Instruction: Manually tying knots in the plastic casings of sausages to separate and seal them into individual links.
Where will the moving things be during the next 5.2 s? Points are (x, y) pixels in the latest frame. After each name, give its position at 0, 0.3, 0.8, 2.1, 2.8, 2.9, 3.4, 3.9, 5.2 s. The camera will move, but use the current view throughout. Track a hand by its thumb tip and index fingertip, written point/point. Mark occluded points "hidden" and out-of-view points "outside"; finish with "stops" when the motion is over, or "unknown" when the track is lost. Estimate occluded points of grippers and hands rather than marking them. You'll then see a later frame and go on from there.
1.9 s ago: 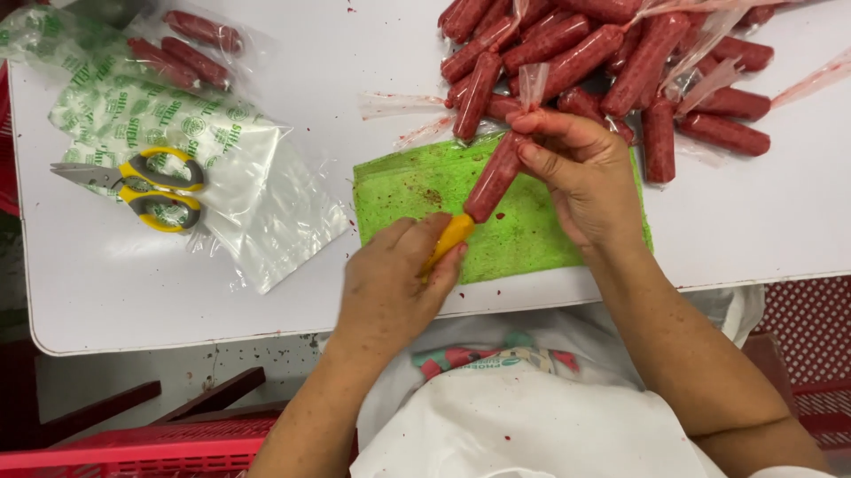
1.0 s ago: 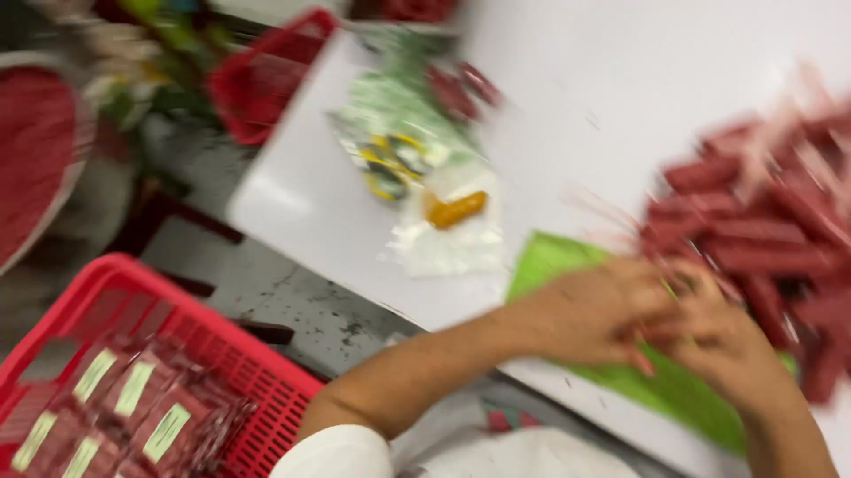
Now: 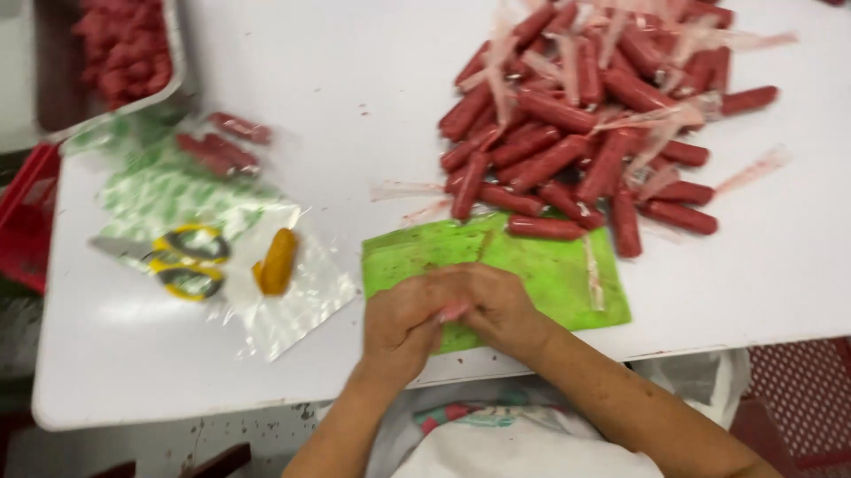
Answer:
red sausage in plastic casing: (452, 312) (467, 326) hidden hidden hidden hidden hidden hidden hidden
pile of tied sausages: (585, 119) (585, 119) (618, 88) (651, 71) (688, 77) (693, 65) (693, 60) (742, 37) (758, 85)
left hand: (454, 312)/(462, 304) (427, 245)/(429, 248) (516, 207)/(505, 102) (764, 70)/outside (520, 34)/outside (481, 71)/(454, 33) (633, 43)/(602, 10) outside unknown
right hand: (441, 313)/(438, 289) (441, 290)/(434, 311) (607, 205)/(620, 92) (789, 81)/(805, 31) (689, 152)/(720, 64) (639, 204)/(650, 114) (649, 151)/(641, 143) (731, 102)/(728, 88) (822, 56)/(830, 36)

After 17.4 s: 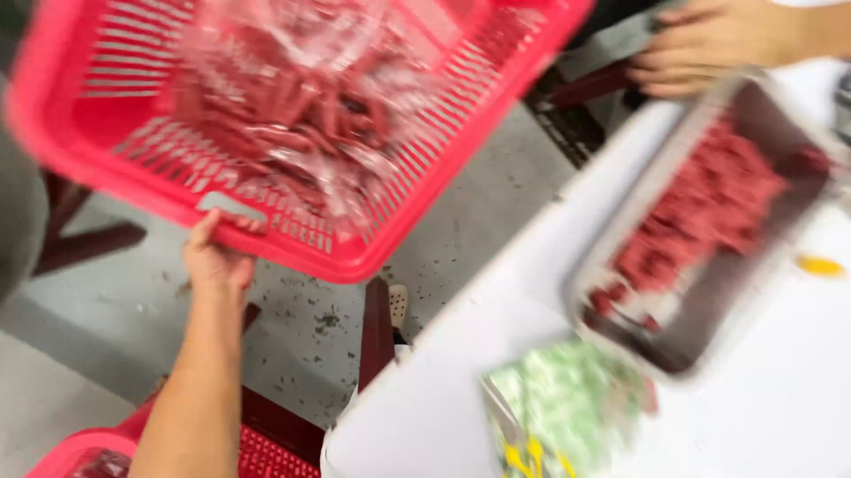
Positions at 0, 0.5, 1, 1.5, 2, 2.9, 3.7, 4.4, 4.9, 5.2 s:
red plastic basket: (299, 100) (655, 397) outside (784, 450) (673, 443) (490, 432) stops
batch of untied sausages: (299, 106) (615, 310) (716, 450) (712, 452) stops

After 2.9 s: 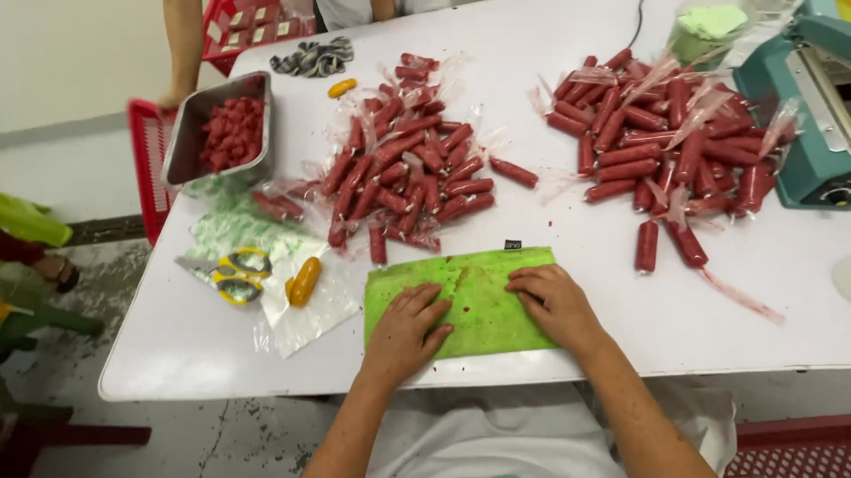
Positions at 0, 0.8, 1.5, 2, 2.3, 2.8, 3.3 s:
red sausage in plastic casing: (513, 173) (503, 165) (554, 176) (508, 249) (509, 253) (507, 250) (430, 292)
left hand: (452, 327)/(450, 302) (452, 323)/(447, 302) (450, 314)/(441, 301) (449, 319)/(444, 305) (452, 328)/(449, 311) (450, 327)/(448, 310) (415, 238)/(441, 230)
right hand: (519, 294)/(509, 286) (503, 167)/(515, 163) (565, 138)/(551, 139) (531, 204)/(523, 210) (533, 209)/(527, 213) (532, 207)/(526, 213) (434, 283)/(428, 295)

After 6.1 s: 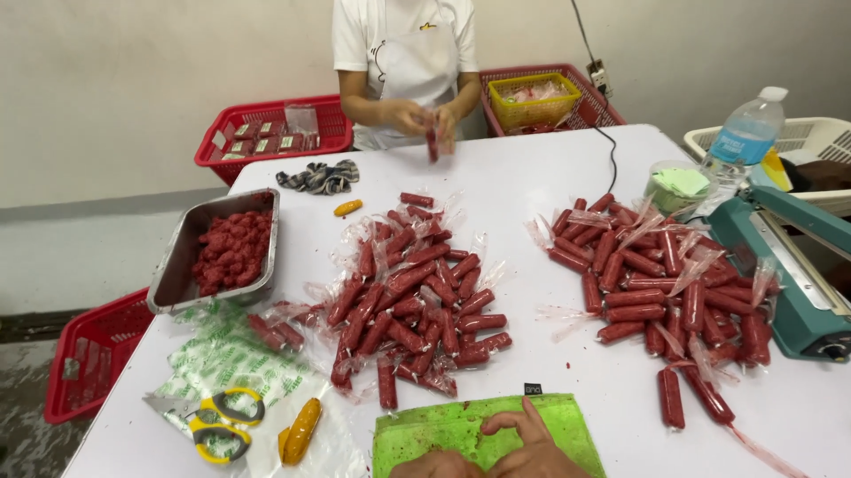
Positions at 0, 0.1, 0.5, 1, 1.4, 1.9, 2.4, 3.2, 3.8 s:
red sausage in plastic casing: hidden hidden outside outside outside (598, 344) (569, 362) stops
red sausage in plastic casing: hidden hidden hidden hidden hidden hidden (470, 449) (461, 453) (471, 428)
left hand: outside outside outside (486, 469)/(494, 465) outside (381, 357)/(386, 349) (458, 379)/(452, 336) (488, 379)/(495, 399) (475, 428)/(433, 370)
right hand: (492, 477)/outside outside outside/(472, 475) (479, 476)/(479, 448) outside (581, 345)/(591, 314) (454, 395)/(424, 386) (481, 431)/(454, 434) (487, 407)/(479, 411)

